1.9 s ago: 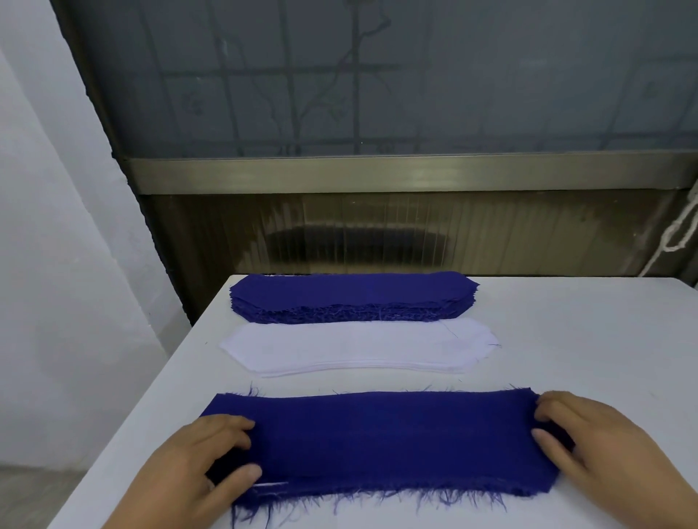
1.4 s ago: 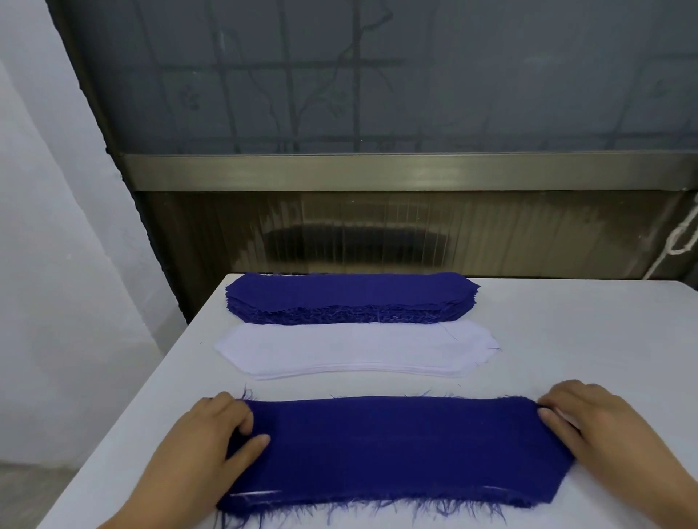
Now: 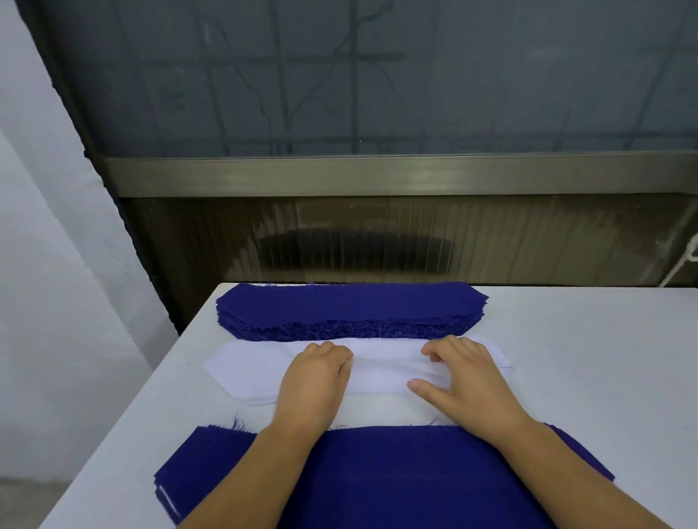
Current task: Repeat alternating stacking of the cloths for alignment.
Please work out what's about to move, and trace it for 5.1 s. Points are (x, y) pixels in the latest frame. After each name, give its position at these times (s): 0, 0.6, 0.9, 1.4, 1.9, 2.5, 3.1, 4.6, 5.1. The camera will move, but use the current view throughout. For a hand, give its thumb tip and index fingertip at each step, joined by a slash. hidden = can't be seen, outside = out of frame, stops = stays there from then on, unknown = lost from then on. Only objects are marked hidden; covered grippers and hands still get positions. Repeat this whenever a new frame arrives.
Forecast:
white cloth piece: (365, 363) (367, 372) (377, 437) (383, 469) (381, 452) (378, 460) (378, 460) (378, 460) hidden
white cloth piece: hidden hidden (362, 368) (362, 368) (362, 368) (362, 368) (376, 365) (370, 429) (377, 449)
left hand: (346, 352)/(352, 357) (258, 385)/(271, 370) (212, 483)/(250, 455) (222, 528)/(243, 502) outside/(254, 493) (352, 367)/(353, 356) (383, 369)/(374, 346) (200, 473)/(239, 436) (202, 477)/(234, 465)
right hand: (413, 381)/(419, 359) (472, 391)/(468, 396) (517, 470)/(505, 466) outside/(504, 515) (506, 527)/(495, 503) (440, 363)/(434, 356) (425, 349)/(432, 365) (499, 448)/(487, 444) (500, 487)/(489, 481)

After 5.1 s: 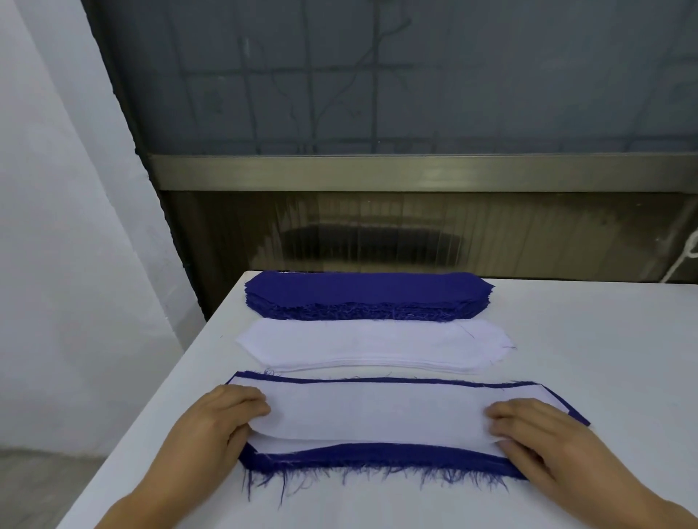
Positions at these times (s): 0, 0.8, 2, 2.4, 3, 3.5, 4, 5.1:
white cloth piece: (390, 412) (390, 417) (394, 430) (394, 430) (394, 430) (394, 430) (394, 430) hidden
blue cloth piece: (369, 288) (369, 288) (370, 290) (369, 288) (374, 287) (384, 354) (387, 396) (393, 428)
left hand: (243, 422)/(268, 416) (263, 407)/(252, 417) (399, 294)/(392, 284) (391, 280)/(390, 286) (326, 284)/(336, 277) (290, 355)/(300, 344) (261, 435)/(272, 418) (271, 444)/(265, 437)
right hand: (498, 435)/(489, 436) (537, 440)/(540, 435) (432, 288)/(435, 297) (435, 275)/(446, 292) (443, 279)/(440, 279) (470, 368)/(477, 350) (538, 439)/(513, 413) (521, 443)/(511, 423)

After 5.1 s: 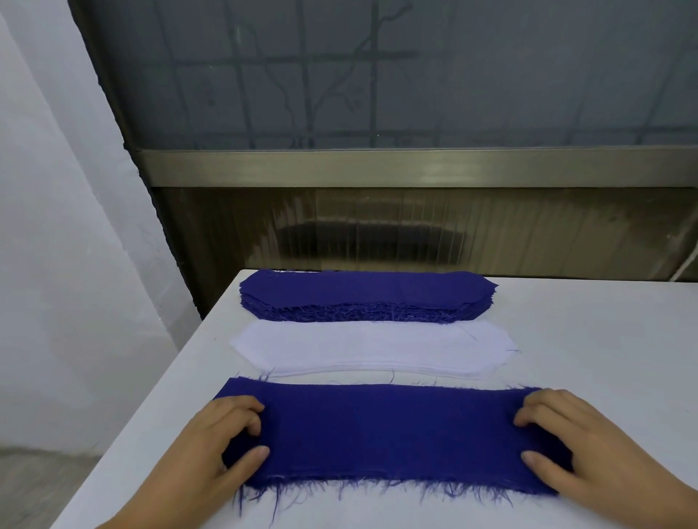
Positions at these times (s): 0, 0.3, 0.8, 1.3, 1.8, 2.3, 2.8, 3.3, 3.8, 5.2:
blue cloth piece: (368, 288) (368, 288) (368, 288) (368, 288) (375, 279) (371, 281) (368, 281) (365, 282) (365, 283) (379, 269)
left hand: (264, 455)/(257, 448) (245, 393)/(235, 408) (371, 321)/(369, 316) (359, 332)/(364, 315) (415, 297)/(415, 280) (421, 293)/(421, 293) (419, 289)/(423, 293) (411, 286)/(418, 293) (416, 289)/(416, 286) (255, 280)/(269, 263)
right hand: (527, 455)/(516, 433) (538, 411)/(552, 417) (450, 323)/(450, 319) (447, 297)/(444, 298) (450, 291)/(446, 299) (451, 288)/(448, 297) (441, 286)/(441, 295) (438, 285)/(440, 294) (440, 294)/(438, 291) (508, 266)/(491, 259)

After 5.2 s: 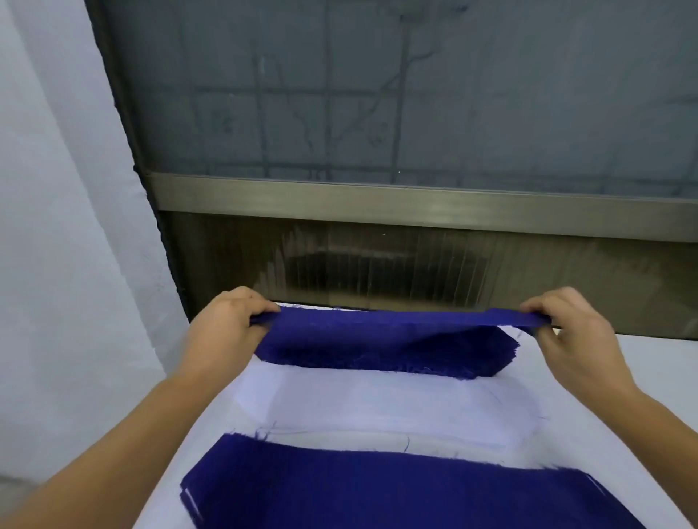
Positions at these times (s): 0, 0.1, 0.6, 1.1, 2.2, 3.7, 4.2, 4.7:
blue cloth piece: (398, 320) (411, 337) (423, 435) outside outside stops
white cloth piece: (390, 405) (390, 405) (390, 405) (390, 405) (390, 405) (395, 402) (394, 400) (390, 390)
left hand: (260, 321)/(277, 304) (261, 333)/(276, 316) (249, 405)/(276, 394) outside/(254, 500) (359, 402)/(364, 400) (385, 396)/(395, 390) (379, 385)/(389, 379) (290, 372)/(299, 383)
right hand: (541, 323)/(522, 315) (556, 344)/(541, 341) (600, 441)/(577, 442) outside (493, 412)/(490, 410) (481, 386)/(492, 412) (462, 411)/(466, 395) (484, 393)/(479, 395)

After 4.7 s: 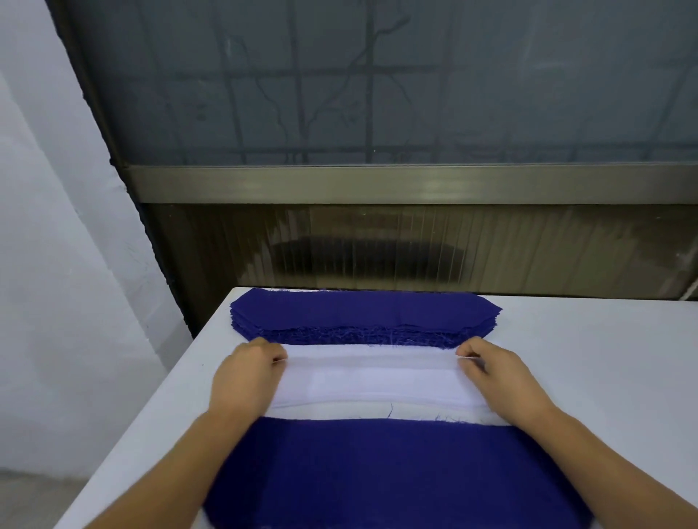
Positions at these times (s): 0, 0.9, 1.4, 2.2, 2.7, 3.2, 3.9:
white cloth piece: (374, 362) (378, 464) (381, 458) (377, 468) (384, 468) stops
white cloth piece: hidden (376, 383) (376, 383) (376, 383) (376, 383) (394, 371) (385, 369)
left hand: (277, 351)/(286, 361) (215, 485)/(243, 469) (187, 444)/(224, 427) (161, 446)/(190, 421) (388, 369)/(391, 360) (390, 374)/(387, 361) (345, 358)/(350, 355)
right hand: (463, 359)/(458, 361) (535, 489)/(513, 491) (533, 499)/(512, 496) (545, 464)/(551, 485) (454, 380)/(455, 381) (456, 358)/(458, 368) (455, 367)/(454, 376)

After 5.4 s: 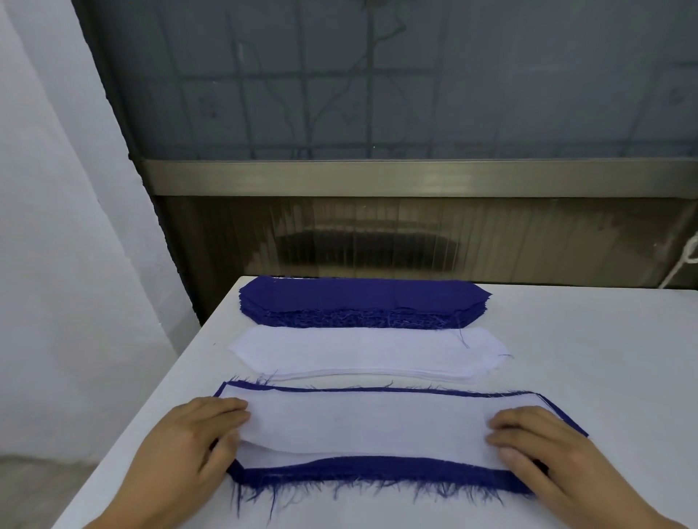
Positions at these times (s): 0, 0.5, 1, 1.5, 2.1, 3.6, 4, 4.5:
white cloth piece: (380, 423) (381, 429) (385, 443) stops
blue cloth piece: (364, 293) (364, 293) (364, 293) (359, 293) (366, 288) (372, 408) (377, 419) (381, 420)
left hand: (230, 429)/(247, 425) (234, 419)/(239, 416) (380, 336)/(379, 337) (381, 337)/(383, 331) (401, 297)/(405, 287) (225, 427)/(242, 419) (225, 453)/(242, 437) (225, 440)/(238, 434)
right hand: (502, 450)/(489, 449) (558, 445)/(550, 434) (451, 313)/(445, 312) (441, 301)/(441, 306) (445, 286)/(449, 305) (512, 420)/(497, 442) (527, 436)/(509, 418) (542, 421)/(524, 432)

